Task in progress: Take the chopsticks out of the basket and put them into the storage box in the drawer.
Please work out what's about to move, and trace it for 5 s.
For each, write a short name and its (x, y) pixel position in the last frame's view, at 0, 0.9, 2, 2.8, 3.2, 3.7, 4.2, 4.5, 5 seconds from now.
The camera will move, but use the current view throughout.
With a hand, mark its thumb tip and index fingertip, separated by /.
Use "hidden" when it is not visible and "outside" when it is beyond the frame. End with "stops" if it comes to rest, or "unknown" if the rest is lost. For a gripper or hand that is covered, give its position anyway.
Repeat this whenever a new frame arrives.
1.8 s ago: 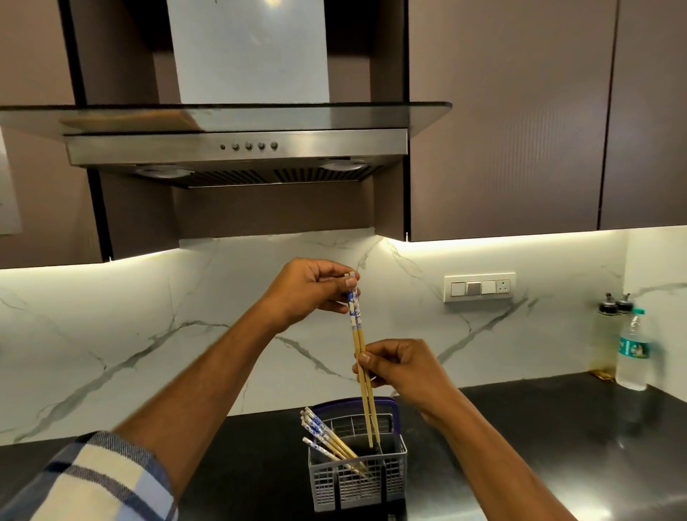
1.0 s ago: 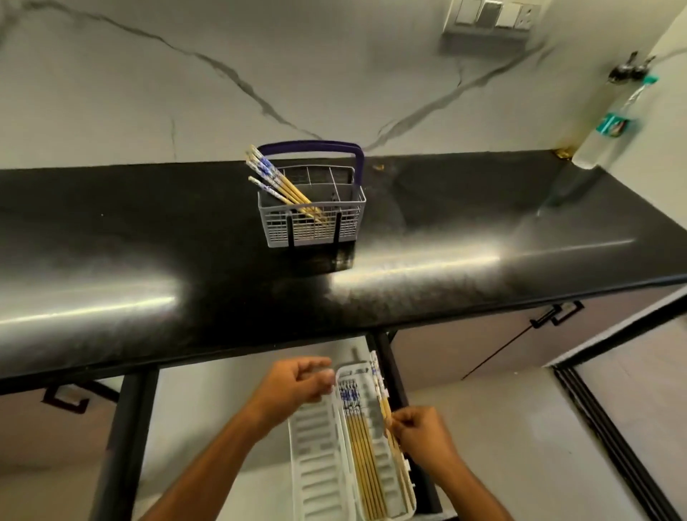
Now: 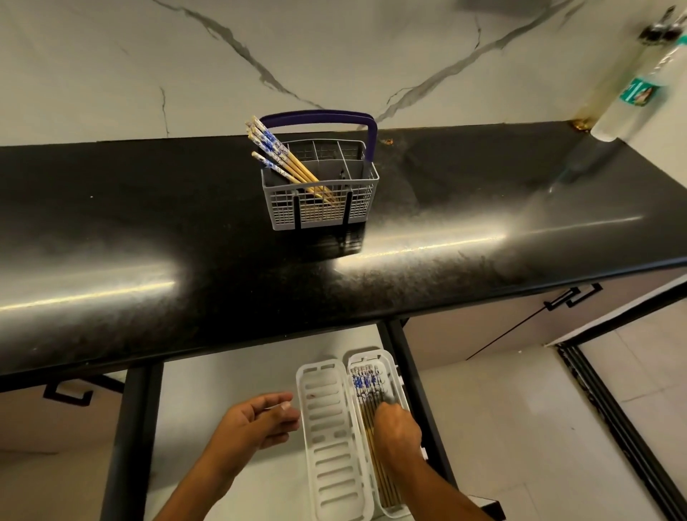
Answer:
pair of bamboo chopsticks with blue-white tops: (291, 178) (291, 178) (297, 176) (288, 155) (300, 0) outside (370, 23) (379, 291) (388, 411)
left hand: (286, 406)/(291, 399) (284, 410)/(290, 401) (262, 147)/(260, 148) (235, 93)/(242, 100) outside outside outside (369, 208)/(372, 206) (369, 343)/(374, 346)
right hand: (382, 425)/(380, 425) (375, 422)/(375, 420) (306, 191)/(300, 197) (322, 184)/(320, 174) (314, 36)/(304, 24) outside (375, 46)/(351, 43) (381, 292)/(373, 299) (383, 410)/(380, 417)

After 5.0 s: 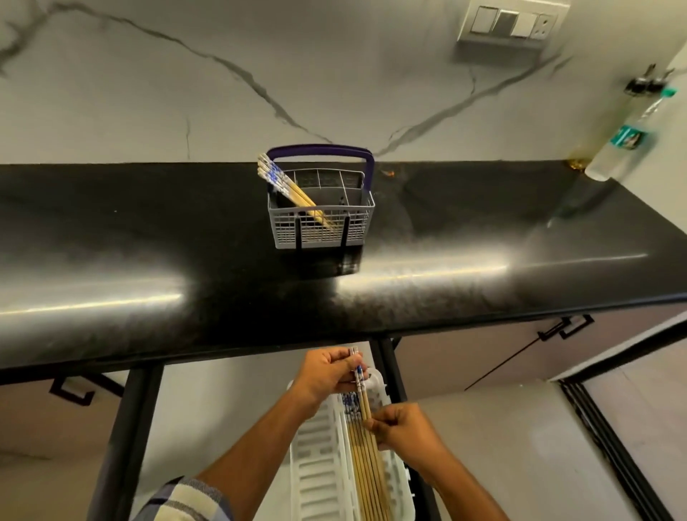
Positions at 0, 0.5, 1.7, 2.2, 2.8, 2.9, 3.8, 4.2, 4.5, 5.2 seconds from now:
pair of bamboo chopsticks with blue-white tops: (371, 428) (382, 450) (375, 452) (375, 451) hidden hidden hidden hidden hidden hidden
pair of bamboo chopsticks with blue-white tops: hidden hidden hidden hidden hidden hidden (297, 188) (298, 183) (299, 108) outside
left hand: (356, 358)/(361, 362) (328, 409)/(330, 420) (316, 415)/(319, 425) (318, 418)/(320, 427) (310, 354)/(314, 361) (309, 309)/(313, 314) (264, 174)/(266, 181) (256, 158)/(262, 163) (250, 49)/(256, 57) outside
right hand: (366, 425)/(363, 432) (381, 433)/(377, 436) (366, 446)/(369, 442) (359, 453)/(360, 447) (338, 375)/(342, 385) (324, 322)/(330, 334) (313, 188)/(315, 190) (316, 204)/(314, 212) (312, 151)/(309, 147) (304, 37)/(287, 43)

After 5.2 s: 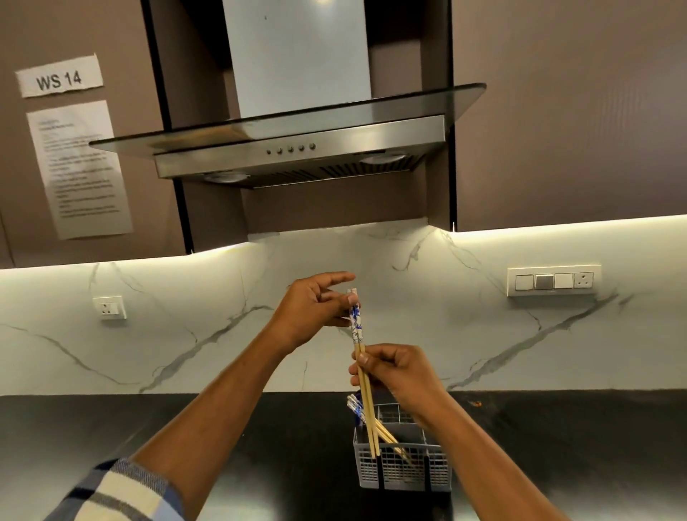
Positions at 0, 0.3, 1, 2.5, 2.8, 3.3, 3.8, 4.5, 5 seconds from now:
pair of bamboo chopsticks with blue-white tops: (364, 374) (341, 383) outside outside outside outside stops
pair of bamboo chopsticks with blue-white tops: hidden hidden hidden hidden hidden hidden hidden (376, 431) (346, 327)
left hand: (352, 298)/(358, 282) (348, 301)/(356, 286) outside outside outside outside (347, 419)/(345, 420) (349, 395)/(348, 393) (331, 279)/(334, 277)
right hand: (361, 357)/(352, 360) (355, 359)/(347, 361) outside outside outside outside (376, 435)/(373, 440) (390, 451)/(385, 454) (360, 343)/(366, 331)

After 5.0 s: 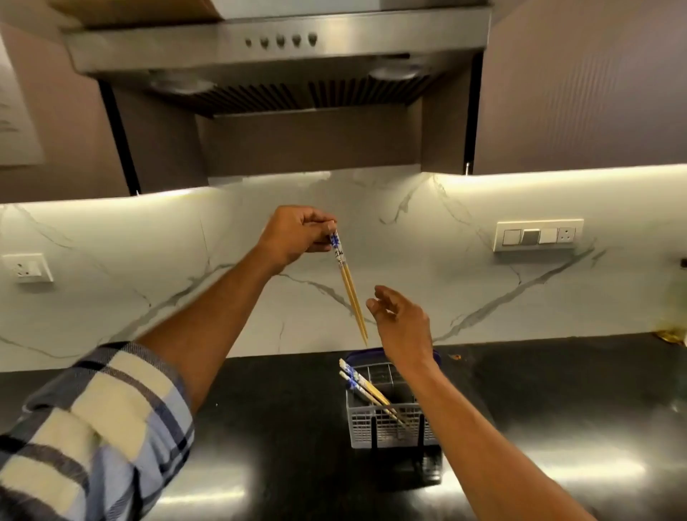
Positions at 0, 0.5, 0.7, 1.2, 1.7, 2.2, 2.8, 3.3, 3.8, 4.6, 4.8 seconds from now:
pair of bamboo chopsticks with blue-white tops: (349, 283) (352, 259) (358, 282) outside outside outside outside outside outside outside outside
left hand: (330, 226)/(333, 223) (338, 179)/(345, 174) (344, 195)/(350, 185) (389, 472)/(393, 465) outside outside outside outside outside (355, 498)/(355, 511) (343, 403)/(337, 402)
right hand: (367, 301)/(372, 287) (362, 282)/(355, 283) (366, 298)/(359, 301) outside outside outside outside outside outside outside (392, 467)/(388, 489)

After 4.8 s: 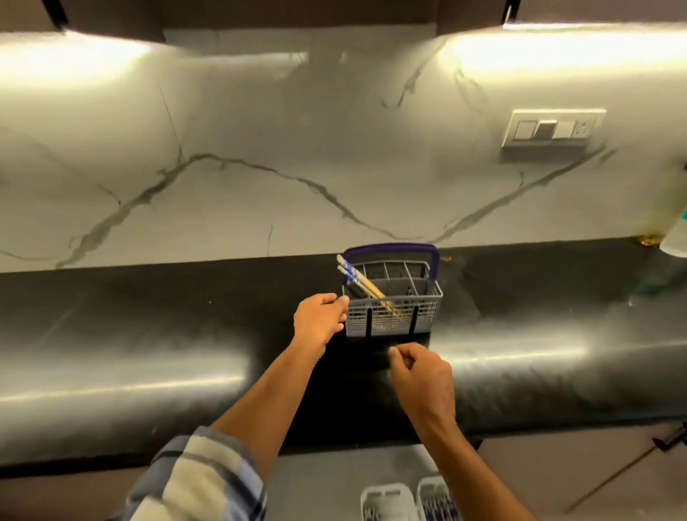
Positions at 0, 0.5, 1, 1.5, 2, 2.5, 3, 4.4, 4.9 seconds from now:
pair of bamboo chopsticks with blue-white tops: hidden (374, 283) (358, 261) (389, 172) (393, 148) (381, 339) outside outside outside
left hand: (344, 296)/(337, 295) (352, 263)/(350, 276) (332, 225)/(335, 233) (373, 104)/(374, 115) (379, 62)/(382, 77) (372, 253)/(372, 261) outside outside outside
right hand: (394, 347)/(391, 365) (418, 348)/(415, 355) (406, 331)/(403, 337) (383, 187)/(376, 182) (380, 170)/(373, 171) (377, 325)/(370, 330) outside outside outside

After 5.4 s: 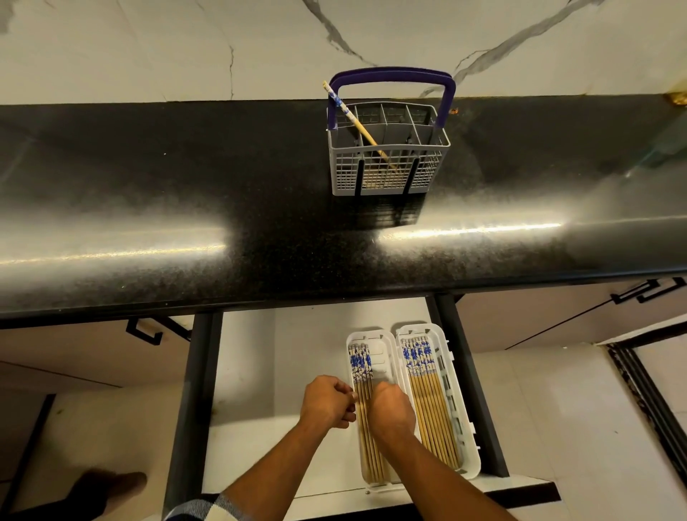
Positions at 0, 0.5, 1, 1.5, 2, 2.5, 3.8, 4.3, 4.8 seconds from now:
pair of bamboo chopsticks with blue-white tops: (361, 128) (361, 128) (361, 128) (376, 93) (403, 32) outside (388, 324) (381, 392) (384, 408)
left hand: (352, 395)/(352, 397) (316, 344)/(317, 349) unknown
right hand: (376, 398)/(375, 395) (485, 327)/(479, 329) unknown

